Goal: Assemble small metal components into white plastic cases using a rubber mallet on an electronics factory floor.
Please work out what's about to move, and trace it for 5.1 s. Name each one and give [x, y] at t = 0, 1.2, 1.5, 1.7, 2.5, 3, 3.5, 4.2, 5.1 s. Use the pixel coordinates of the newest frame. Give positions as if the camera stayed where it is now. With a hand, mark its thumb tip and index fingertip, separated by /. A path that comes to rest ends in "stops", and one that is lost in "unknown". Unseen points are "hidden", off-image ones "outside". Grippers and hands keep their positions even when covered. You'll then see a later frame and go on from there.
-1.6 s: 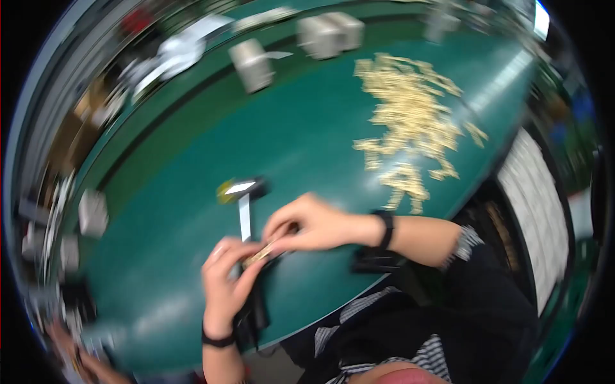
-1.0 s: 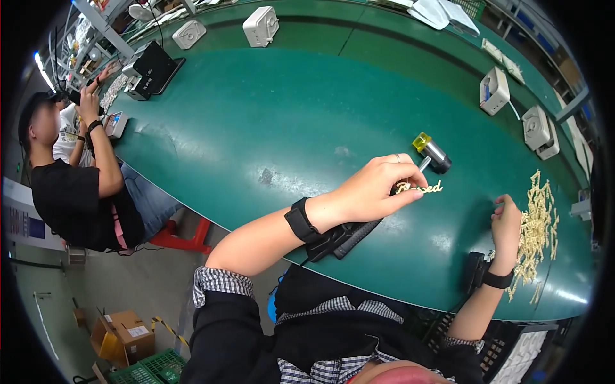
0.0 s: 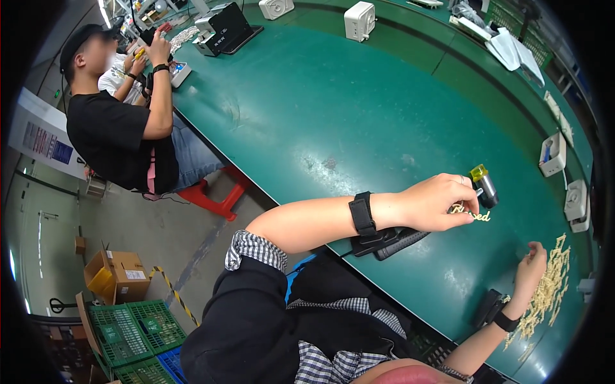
white plastic case: [359, 21] [359, 21] [359, 21] [391, 23] [454, 122] [469, 211] [483, 235] [542, 230] [504, 231]
gold script word logo: [470, 213] [464, 184] [423, 83] [423, 81] [423, 71] [446, 195] [394, 275] [426, 278] [406, 134]
gold script word logo: hidden [518, 236] [511, 229] [506, 243] hidden hidden hidden [505, 241] [492, 244]
left hand: [469, 222]/[469, 216] [465, 195]/[463, 189] [429, 116]/[416, 102] [392, 42]/[366, 20] [424, 119]/[417, 94] [432, 234]/[442, 215] [381, 277]/[406, 267] [413, 281]/[434, 270] [402, 143]/[401, 144]
right hand: [531, 258]/[533, 245] [532, 239]/[531, 231] [524, 237]/[522, 228] [520, 241]/[520, 230] [461, 243]/[494, 218] [428, 229]/[461, 200] [458, 230]/[483, 209] [523, 219]/[525, 198] [483, 241]/[494, 213]

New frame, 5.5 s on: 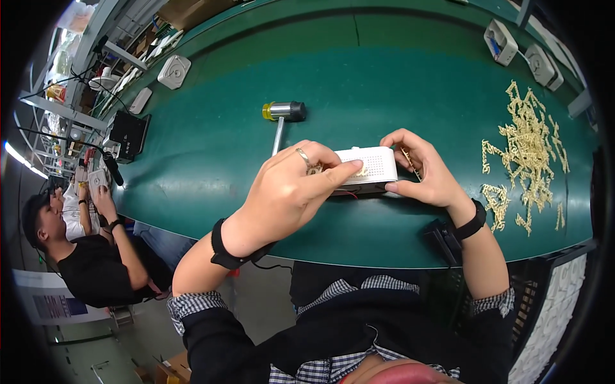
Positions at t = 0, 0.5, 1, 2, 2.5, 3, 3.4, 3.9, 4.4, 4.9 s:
rubber mallet with yellow and black head: [277, 146] [277, 146] [277, 146] [221, 111] [239, 128] [272, 144] [292, 165] [241, 146] [279, 128] [279, 128]
white plastic case: [351, 171] [366, 166] [353, 171] [385, 118] [383, 120] [377, 126] [379, 124] [372, 129] [400, 133] [372, 34]
gold script word logo: [344, 172] [348, 169] [342, 170] [355, 120] [355, 120] [355, 120] [355, 120] [355, 120] [354, 123] [355, 58]
gold script word logo: [411, 163] [409, 160] [415, 153] [426, 140] hidden hidden hidden hidden hidden [435, 133]
left hand: [332, 178]/[358, 161] [334, 178]/[360, 161] [309, 209]/[330, 173] [268, 169]/[273, 181] [252, 166]/[256, 182] [272, 193]/[272, 204] [269, 203]/[270, 216] [242, 179]/[246, 191] [327, 196]/[313, 124] [323, 62]/[339, 31]
right hand: [390, 190]/[383, 152] [387, 190]/[382, 152] [384, 191]/[365, 165] [394, 146]/[404, 109] [390, 149]/[402, 113] [388, 154]/[400, 117] [386, 155]/[398, 117] [385, 157]/[396, 119] [383, 170]/[392, 138] [434, 141]/[425, 115]

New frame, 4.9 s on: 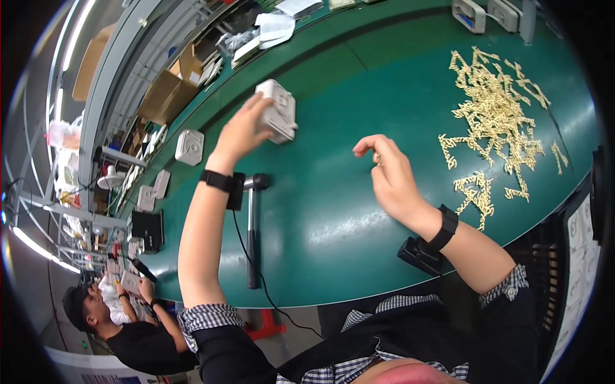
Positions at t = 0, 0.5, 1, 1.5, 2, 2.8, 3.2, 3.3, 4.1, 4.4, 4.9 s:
white plastic case: [277, 111] [250, 96] stops
white plastic case: [189, 147] [189, 147] [200, 138] [194, 146] [279, 196] [270, 239] [274, 268] [270, 271] [307, 289] [302, 255] [310, 253]
gold script word logo: [269, 142] [238, 88] [238, 88] [238, 88] [238, 88] [238, 88] [238, 88] [238, 88] [238, 88] [238, 88] hidden
gold script word logo: [378, 160] [361, 166] [360, 174] [351, 180] [352, 174] [350, 175] [350, 178] [349, 177] [352, 177] [350, 178] [347, 182]
left hand: [273, 134]/[273, 101] [212, 108]/[194, 104] [201, 144]/[184, 148] [193, 142]/[183, 147] [279, 218]/[259, 192] [281, 193]/[281, 204] [268, 209]/[273, 226] [263, 210]/[274, 226] [296, 256]/[300, 245] [288, 242]/[284, 226] [308, 266]/[296, 238]
right hand: [380, 168]/[360, 149] [368, 168]/[354, 159] [365, 175]/[357, 174] [357, 179]/[349, 178] [352, 174]/[346, 169] [349, 175]/[344, 169] [349, 180]/[344, 174] [349, 179]/[344, 174] [351, 177]/[346, 173] [350, 179]/[345, 169] [347, 175]/[348, 163]

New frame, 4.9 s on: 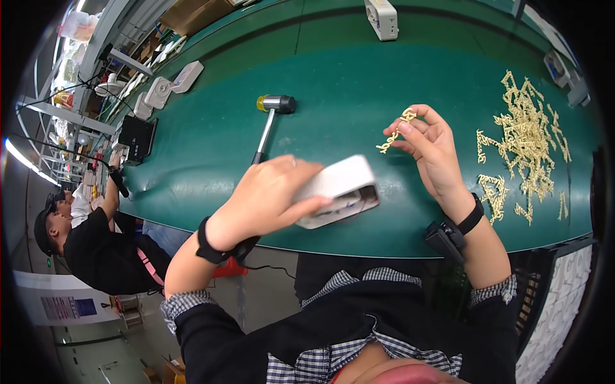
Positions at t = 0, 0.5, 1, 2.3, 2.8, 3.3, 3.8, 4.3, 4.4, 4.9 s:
rubber mallet with yellow and black head: [260, 149] [260, 149] [260, 149] [260, 149] [260, 149] [260, 149] [260, 149] [225, 128] [254, 129] [259, 128]
white plastic case: [333, 192] [357, 190] [353, 162] [348, 155] [350, 154] [354, 153] [350, 135] [370, 113] stops
gold script word logo: [396, 132] [397, 159] [334, 169] [344, 150] [346, 150] [346, 155] [348, 131] [368, 109] stops
left hand: [328, 206]/[321, 172] [371, 175]/[377, 150] [339, 172]/[334, 163] [326, 160]/[349, 146] [328, 159]/[348, 147] [327, 164]/[353, 148] [264, 157]/[255, 138] [233, 163]/[255, 171] [242, 168]/[266, 174] [249, 168]/[262, 193]
right hand: [400, 124]/[402, 114] [408, 160]/[414, 145] [379, 178]/[370, 143] [375, 173]/[369, 134] [376, 174]/[370, 136] [374, 174]/[368, 136] [381, 160]/[375, 128] [389, 139]/[397, 102] [388, 139]/[397, 103] [389, 140]/[399, 109]

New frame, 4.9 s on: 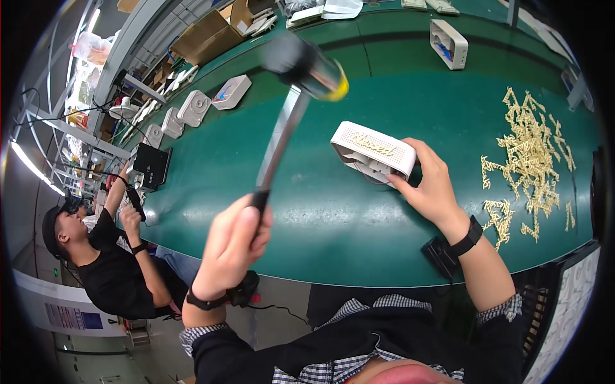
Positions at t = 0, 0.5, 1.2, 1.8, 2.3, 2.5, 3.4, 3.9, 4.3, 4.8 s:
rubber mallet with yellow and black head: [269, 173] [296, 200] [325, 213] [317, 209] [315, 168] stops
white plastic case: [373, 154] [367, 157] [362, 163] [356, 165] [364, 169] [374, 156] [469, 43] [459, 41] stops
white plastic case: [232, 92] [232, 92] [232, 92] [232, 92] [232, 92] [232, 92] [232, 92] [232, 92] [258, 76] [264, 80]
left hand: [261, 210]/[273, 232] [287, 229]/[299, 245] [300, 235]/[309, 247] [302, 223]/[304, 236] [324, 163]/[324, 169] [301, 140]/[311, 142] [295, 152]/[303, 154] [298, 149]/[305, 152] [302, 143]/[309, 148] [302, 146]/[309, 148]
right hand: [393, 175]/[402, 144] [390, 178]/[399, 146] [389, 179]/[398, 146] [387, 177]/[395, 146] [402, 172]/[409, 144] [414, 163]/[419, 139] [478, 50]/[494, 50] [326, 45]/[331, 35] [279, 82]/[286, 69] [282, 69]/[288, 68]

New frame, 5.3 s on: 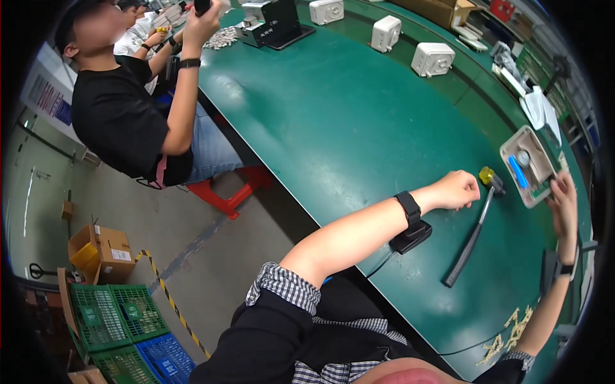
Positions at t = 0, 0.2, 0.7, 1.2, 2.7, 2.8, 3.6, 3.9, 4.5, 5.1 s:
white plastic case: [529, 166] [537, 255] [492, 298] [492, 298] [492, 298] [492, 298] [492, 302] [497, 319] [496, 291] [497, 279]
gold script word logo: hidden hidden hidden hidden [504, 311] [503, 311] [497, 301] [500, 299] [506, 296] [505, 281]
left hand: [477, 196]/[475, 199] [484, 196]/[481, 200] [478, 193]/[476, 196] [479, 193]/[476, 197] [506, 278]/[518, 275] [507, 287]/[520, 284] [486, 303]/[501, 307] [494, 314]/[497, 311] [465, 321]/[500, 291] [469, 303]/[506, 276]
right hand: [555, 184]/[556, 180] [557, 284]/[559, 286] [503, 333]/[510, 325] [508, 331]/[513, 325] [515, 302]/[528, 299] [514, 303]/[528, 300] [489, 331]/[503, 300] [499, 331]/[510, 300] [498, 316]/[511, 296] [497, 305]/[514, 278]

